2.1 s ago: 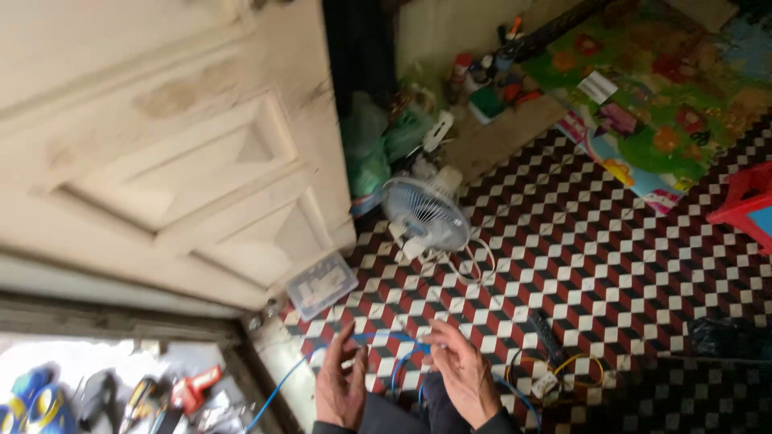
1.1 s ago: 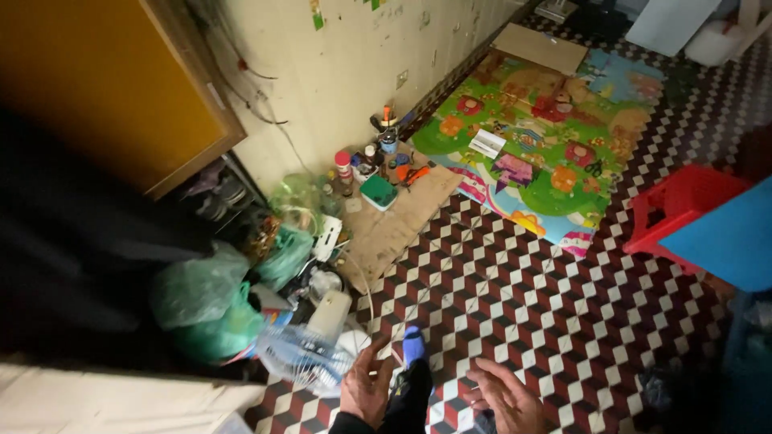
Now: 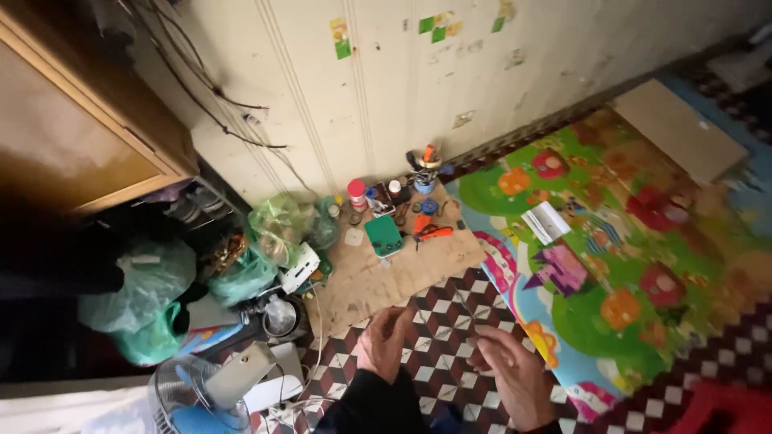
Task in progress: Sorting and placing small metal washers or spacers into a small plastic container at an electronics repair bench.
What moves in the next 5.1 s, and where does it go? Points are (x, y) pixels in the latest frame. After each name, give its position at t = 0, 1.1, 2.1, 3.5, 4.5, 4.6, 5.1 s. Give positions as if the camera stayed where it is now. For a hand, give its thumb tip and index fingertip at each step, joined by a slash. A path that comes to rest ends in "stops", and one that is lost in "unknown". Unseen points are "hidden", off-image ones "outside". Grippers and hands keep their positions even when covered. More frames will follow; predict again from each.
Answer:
small white plastic bottle with red label and flip lid: (334, 212) (334, 212) (334, 212) (390, 246) outside outside outside
left hand: (410, 315)/(410, 318) (409, 235)/(409, 235) (368, 247)/(363, 255) (394, 249)/(374, 246) outside outside outside
right hand: (484, 344)/(475, 331) (449, 195)/(445, 201) (347, 216)/(342, 203) (390, 222)/(378, 220) outside outside outside

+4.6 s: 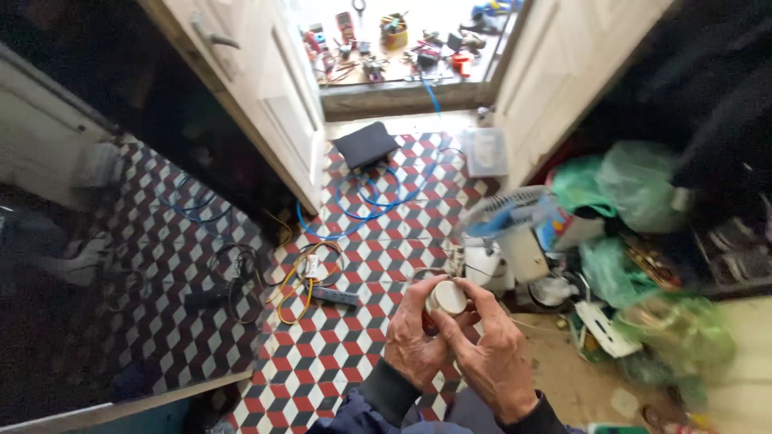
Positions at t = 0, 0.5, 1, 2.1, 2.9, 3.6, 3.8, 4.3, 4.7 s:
small white plastic bottle with red label and flip lid: (445, 301) (387, 180) (404, 62) outside outside outside (392, 13) (401, 45) (400, 43)
left hand: (466, 313)/(443, 279) (402, 183)/(388, 167) (417, 68)/(408, 67) outside outside outside outside (374, 49)/(368, 50) (378, 58)/(359, 71)
right hand: (438, 318)/(457, 281) (391, 183)/(396, 177) (403, 51)/(401, 47) outside outside outside (404, 26)/(395, 30) (407, 39)/(398, 41) (404, 36)/(395, 38)

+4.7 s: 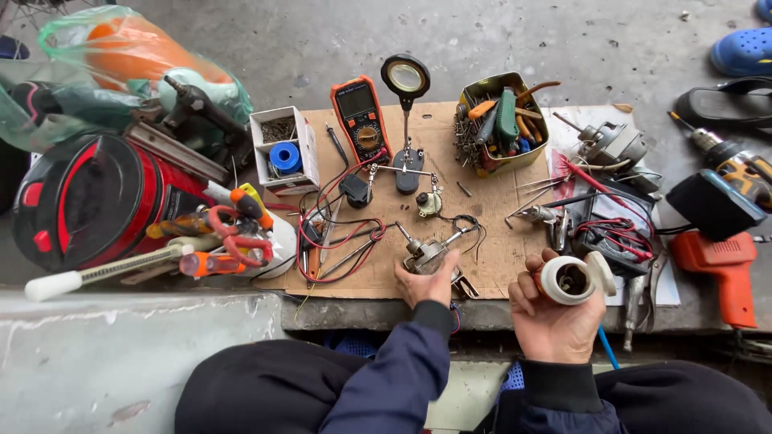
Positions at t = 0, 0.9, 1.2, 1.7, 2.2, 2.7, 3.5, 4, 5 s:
small white plastic bottle with red label and flip lid: (564, 281) (540, 282) (543, 278) (519, 226) (507, 261) (489, 246) (474, 254) (475, 259) (513, 252)
small metal fan motor with shaft and wires: (429, 257) (375, 250) (377, 263) stops
left hand: (456, 253)/(394, 261) (396, 253)/(347, 241) (430, 205)/(385, 156) (368, 123)/(378, 123) (450, 225)/(470, 230) (459, 215)/(488, 222) (426, 214)/(441, 215) (429, 216)/(444, 220) (407, 224)/(421, 222)
right hand: (587, 258)/(546, 256) (577, 267)/(543, 267) (579, 263)/(546, 262) (548, 213)/(513, 216) (529, 234)/(517, 245) (475, 236)/(497, 214) (461, 264)/(477, 237) (461, 269)/(474, 243) (487, 257)/(524, 238)

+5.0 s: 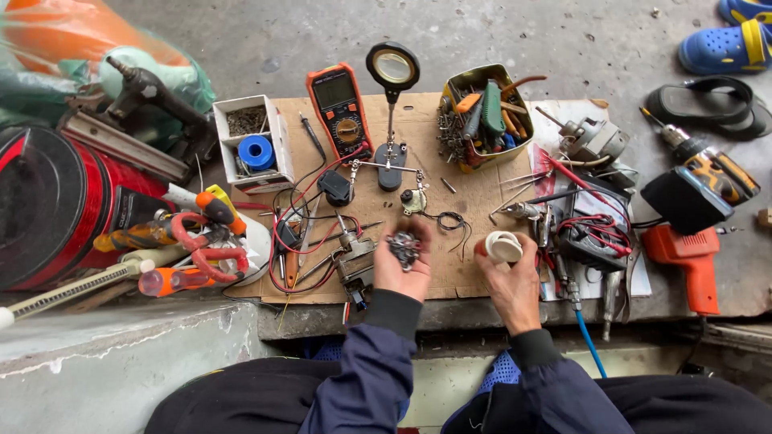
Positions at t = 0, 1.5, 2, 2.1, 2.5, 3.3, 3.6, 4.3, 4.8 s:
handful of small metal washers and spacers: (404, 248) (413, 304) (420, 312) (420, 310) (422, 309) (420, 306) (420, 298) (417, 255) (412, 251)
left hand: (390, 223)/(406, 221) (404, 283)/(416, 274) (408, 286)/(425, 274) (404, 286)/(423, 273) (404, 291)/(426, 269) (405, 292)/(426, 269) (406, 283)/(425, 260) (403, 242)/(419, 221) (398, 235)/(413, 212)
right hand: (474, 256)/(510, 235) (412, 331)/(422, 306) (440, 308)/(438, 299) (445, 307)/(439, 297) (458, 311)/(449, 297) (427, 342)/(423, 328) (427, 349)/(417, 333) (422, 289)/(412, 272) (433, 271)/(429, 264)

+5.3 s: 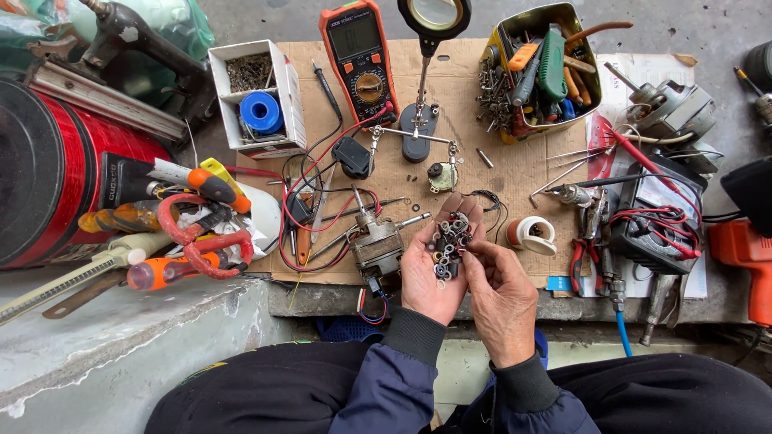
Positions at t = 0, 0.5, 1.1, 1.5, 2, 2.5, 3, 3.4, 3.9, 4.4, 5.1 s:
handful of small metal washers and spacers: (449, 244) (450, 247) (448, 249) (448, 251) (449, 252) (448, 250) (443, 247) (441, 246) (407, 234) (401, 250) (437, 254)
left hand: (436, 223)/(455, 199) (437, 226)/(457, 201) (437, 230)/(455, 205) (435, 232)/(453, 208) (437, 234)/(454, 210) (436, 233)/(452, 209) (431, 232)/(444, 207) (428, 231)/(440, 207) (392, 217)/(404, 191) (379, 229)/(396, 203) (425, 235)/(446, 214)
right hand: (469, 257)/(469, 245) (468, 260)/(468, 256) (461, 269)/(461, 277) (465, 271)/(465, 278) (474, 267)/(485, 273) (473, 273)/(488, 274) (467, 267)/(478, 265) (467, 264)/(464, 260) (496, 276)/(494, 269) (459, 259)/(458, 252) (446, 277)/(439, 261)

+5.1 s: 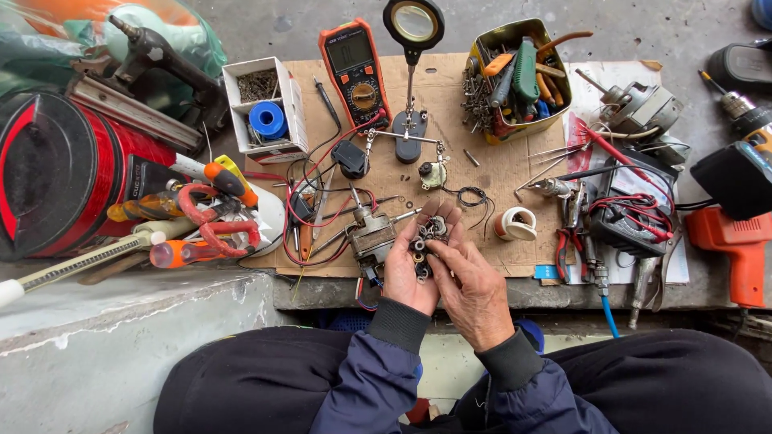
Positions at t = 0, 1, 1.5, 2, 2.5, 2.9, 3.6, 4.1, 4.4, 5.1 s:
left hand: (416, 224)/(434, 204) (421, 218)/(438, 198) (421, 219)/(440, 198) (420, 217)/(439, 198) (418, 217)/(437, 198) (424, 219)/(444, 198) (429, 220)/(449, 202) stops
right hand: (433, 255)/(426, 241) (452, 237)/(449, 225) (447, 248)/(441, 239) (442, 256)/(442, 247) (440, 261)/(437, 255) (447, 248)/(443, 240) (445, 248)/(442, 240) (447, 249)/(448, 244) (452, 243)/(450, 241) (452, 245)/(449, 229)

